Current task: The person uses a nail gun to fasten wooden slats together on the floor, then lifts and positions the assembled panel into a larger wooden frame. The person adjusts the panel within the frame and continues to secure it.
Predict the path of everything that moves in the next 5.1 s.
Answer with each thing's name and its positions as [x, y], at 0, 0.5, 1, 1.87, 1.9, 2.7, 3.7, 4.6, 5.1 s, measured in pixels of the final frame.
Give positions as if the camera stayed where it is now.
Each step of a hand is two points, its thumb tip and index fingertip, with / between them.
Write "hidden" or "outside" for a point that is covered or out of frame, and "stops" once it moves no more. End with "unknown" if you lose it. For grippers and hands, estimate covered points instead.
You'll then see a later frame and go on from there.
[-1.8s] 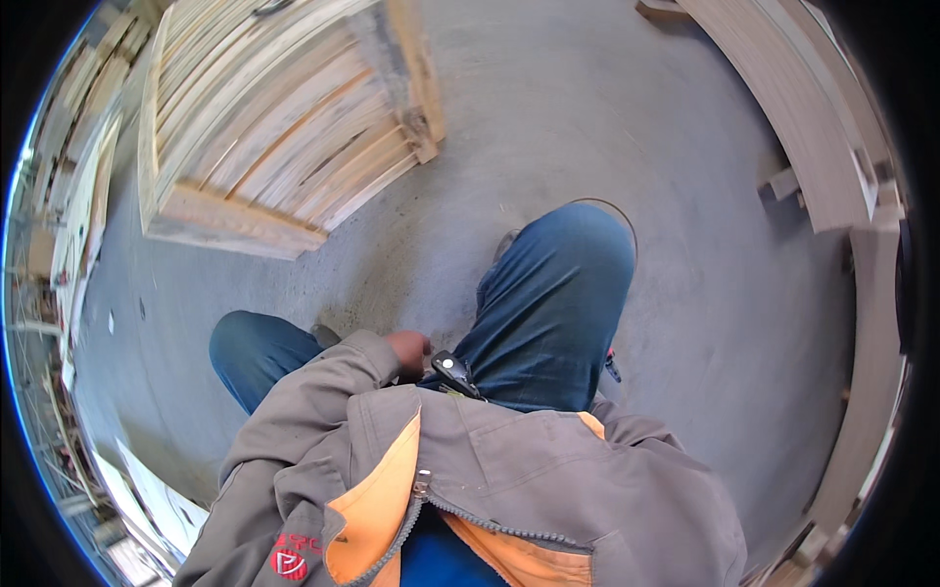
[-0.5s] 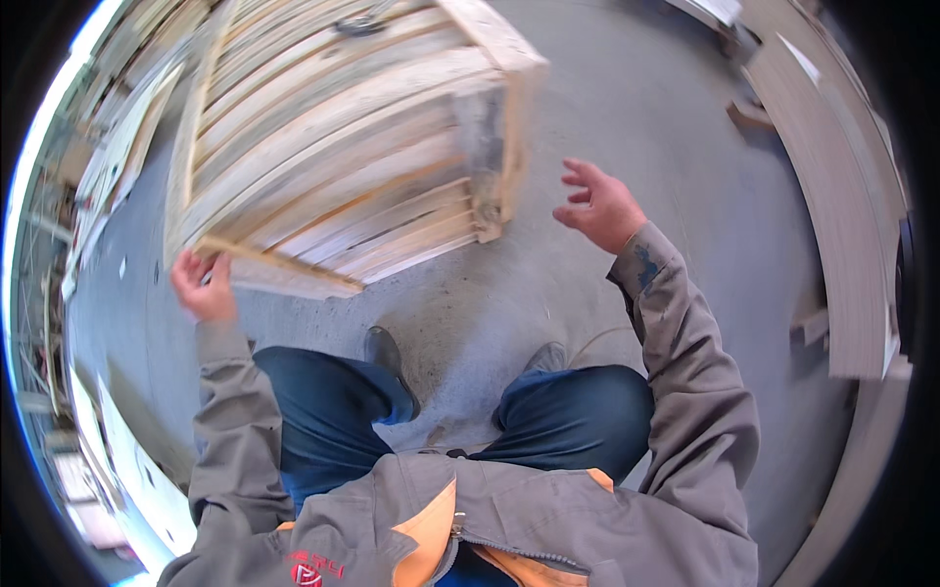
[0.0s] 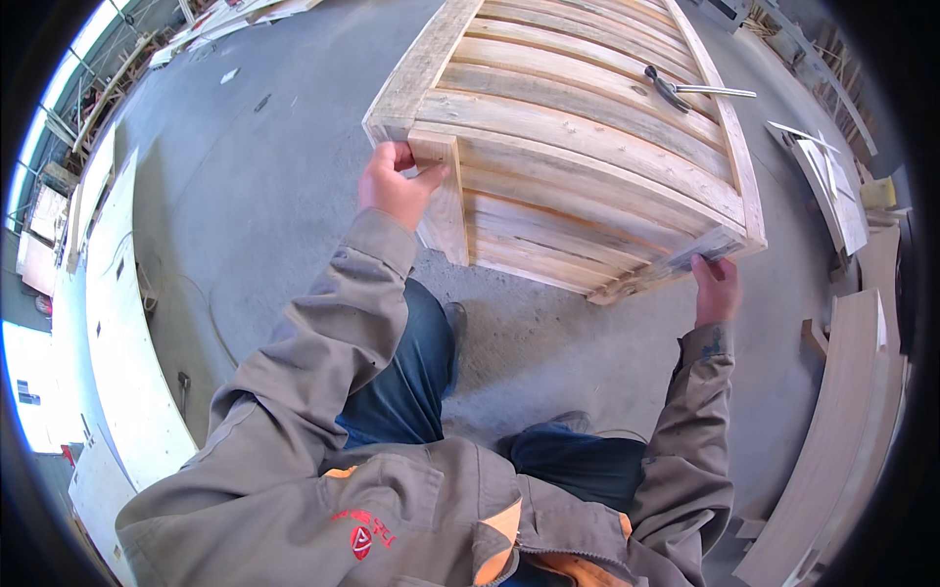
slatted wooden end panel: [566, 217] [568, 213] [587, 216] [588, 231] [589, 231] [582, 237] [581, 231] [571, 215] [570, 210]
left hand: [437, 167]/[413, 154] [444, 151]/[424, 146] [446, 145]/[436, 143] [436, 146]/[430, 140] [434, 142]/[428, 136] [445, 163]/[438, 155] [435, 167]/[433, 141] [431, 163]/[429, 150] [421, 157]/[414, 135]
right hand: [695, 256]/[710, 254] [693, 242]/[711, 254] [704, 246]/[717, 260] [733, 278]/[743, 289] [733, 279]/[744, 291] [715, 288]/[727, 298] [704, 263]/[720, 269] [691, 265]/[704, 261] [684, 263]/[700, 261]

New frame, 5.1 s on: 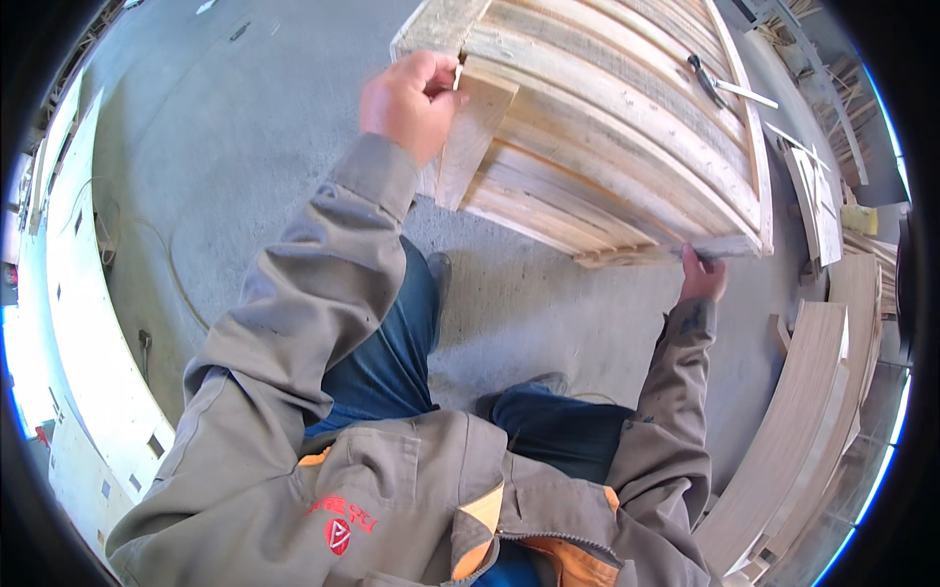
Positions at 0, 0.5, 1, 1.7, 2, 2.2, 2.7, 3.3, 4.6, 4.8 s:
slatted wooden end panel: [582, 173] [586, 180] [583, 184] [592, 197] [592, 186] [586, 176] stops
left hand: [457, 94]/[455, 68] [476, 99]/[486, 70] [469, 93]/[484, 63] [489, 103]/[497, 70] [479, 101]/[485, 61] [472, 87]/[479, 49] [471, 89]/[484, 62] [455, 72]/[459, 59] [470, 90]/[462, 80] [470, 91]/[462, 81]
right hand: [687, 246]/[701, 247] [689, 242]/[703, 250] [695, 244]/[709, 251] [692, 264]/[709, 267] [695, 255]/[710, 257] [691, 243]/[704, 247] [688, 243]/[699, 250] stops

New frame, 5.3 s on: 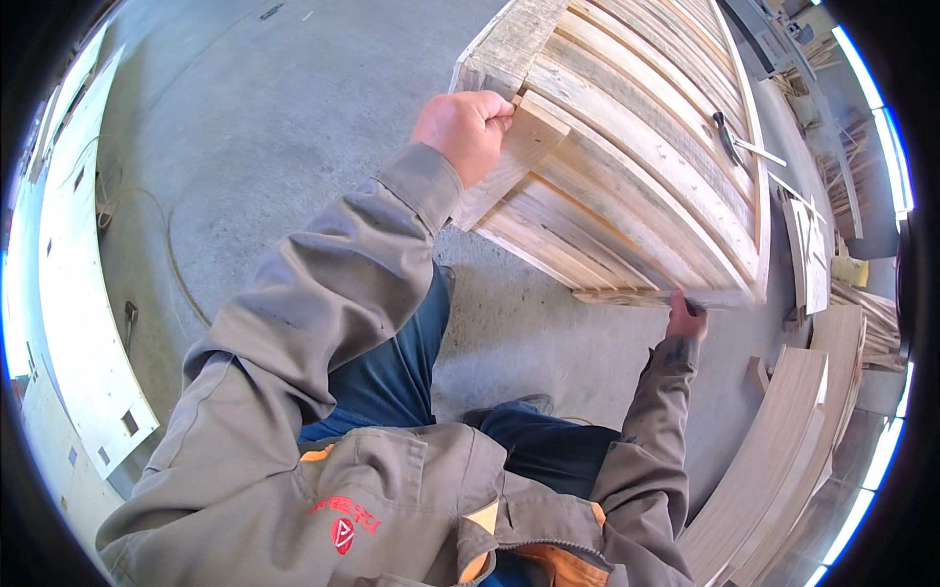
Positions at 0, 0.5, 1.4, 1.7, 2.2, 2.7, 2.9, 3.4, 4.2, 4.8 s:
slatted wooden end panel: [596, 211] [599, 209] [600, 207] [589, 209] [599, 225] [582, 192] [579, 180] [580, 181] [587, 190] [589, 214]
left hand: [503, 118]/[506, 109] [479, 107]/[474, 96] [504, 118]/[501, 110] [474, 111]/[473, 88] [473, 96]/[510, 73] [437, 67]/[460, 37] [425, 59]/[448, 28] [432, 64]/[452, 25] [421, 85]/[461, 46] [470, 110]/[504, 69]
right hand: [678, 288]/[688, 292] [674, 285]/[687, 291] [659, 282]/[664, 286] [644, 268]/[651, 274] [642, 269]/[657, 277] [578, 281]/[580, 287] [574, 274]/[578, 274] [582, 258]/[591, 256] [615, 264]/[597, 260] [623, 273]/[608, 268]

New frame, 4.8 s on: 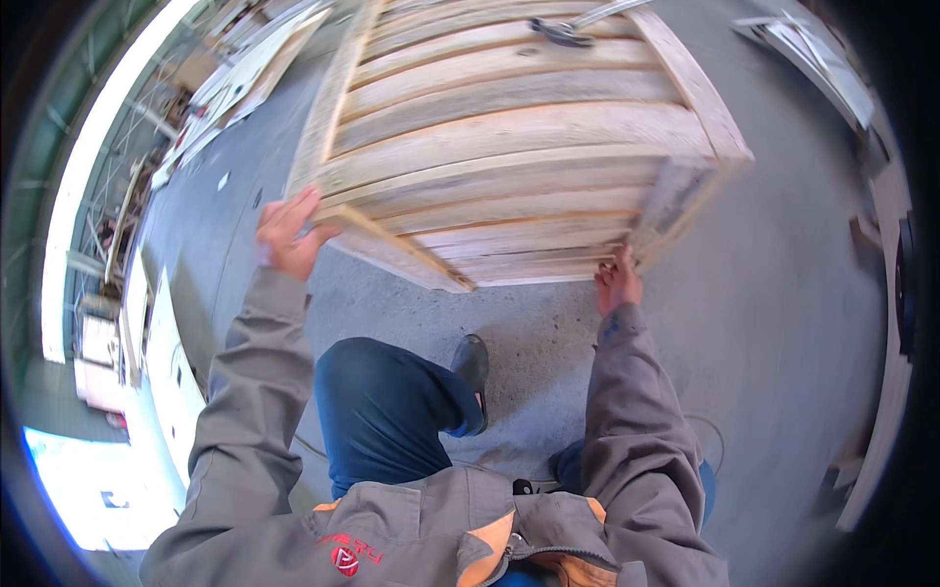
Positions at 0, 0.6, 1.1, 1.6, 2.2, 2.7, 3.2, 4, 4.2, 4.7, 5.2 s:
slatted wooden end panel: [514, 223] [519, 228] [527, 220] [526, 224] [480, 230] [483, 228] [484, 226] [494, 232] [495, 228] [500, 218] [504, 214]
left hand: [331, 231]/[318, 192] [345, 231]/[319, 186] [346, 229]/[320, 189] [350, 231]/[320, 193] [352, 228]/[331, 185] [352, 228]/[329, 187] [353, 224]/[331, 183] [342, 229]/[326, 190] [345, 229]/[328, 189] [343, 226]/[327, 187] [342, 221]/[328, 183]
right hand: [627, 244]/[613, 249] [641, 251]/[620, 254] [645, 245]/[625, 263] [620, 266]/[620, 282] [601, 206]/[610, 140] [593, 181]/[595, 124] [589, 178]/[597, 121] [571, 184]/[581, 130] [636, 199]/[663, 139] [656, 231]/[689, 184] [687, 237]/[714, 206]

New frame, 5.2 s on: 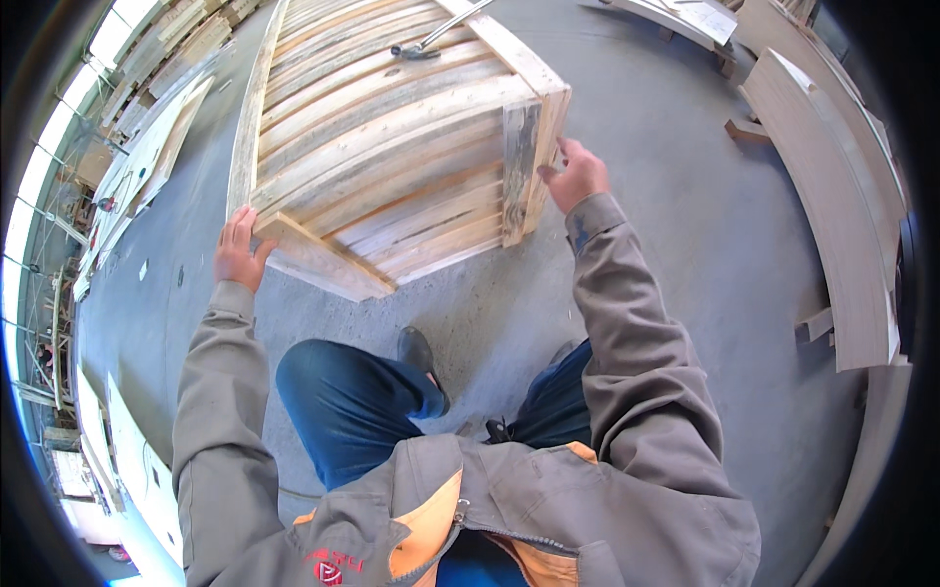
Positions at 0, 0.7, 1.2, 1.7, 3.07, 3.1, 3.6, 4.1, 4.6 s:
right hand: [543, 167]/[558, 138] [541, 163]/[557, 138] [542, 162]/[559, 140] [541, 159]/[559, 135] [541, 173]/[557, 156] [541, 174]/[557, 157] [535, 185]/[548, 166] [535, 196]/[549, 178] [541, 176]/[571, 157]

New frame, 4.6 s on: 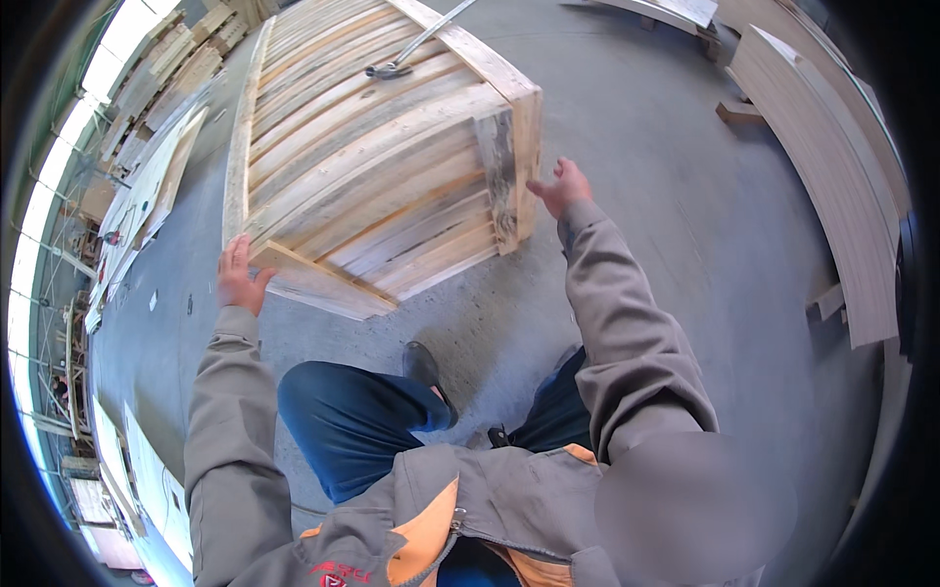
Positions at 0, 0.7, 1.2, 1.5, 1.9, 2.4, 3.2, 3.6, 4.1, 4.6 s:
left hand: [270, 272]/[248, 234] [251, 275]/[232, 240] [257, 272]/[235, 234] [251, 273]/[228, 234] [249, 269]/[229, 228] [254, 269]/[233, 229] [266, 271]/[242, 234] stops
right hand: [529, 181]/[559, 159] [551, 174]/[564, 179] [603, 140]/[611, 141] [647, 127]/[648, 131] [659, 121]/[661, 134] [659, 134]/[659, 146] [582, 168]/[601, 155] [557, 178]/[575, 164] stops

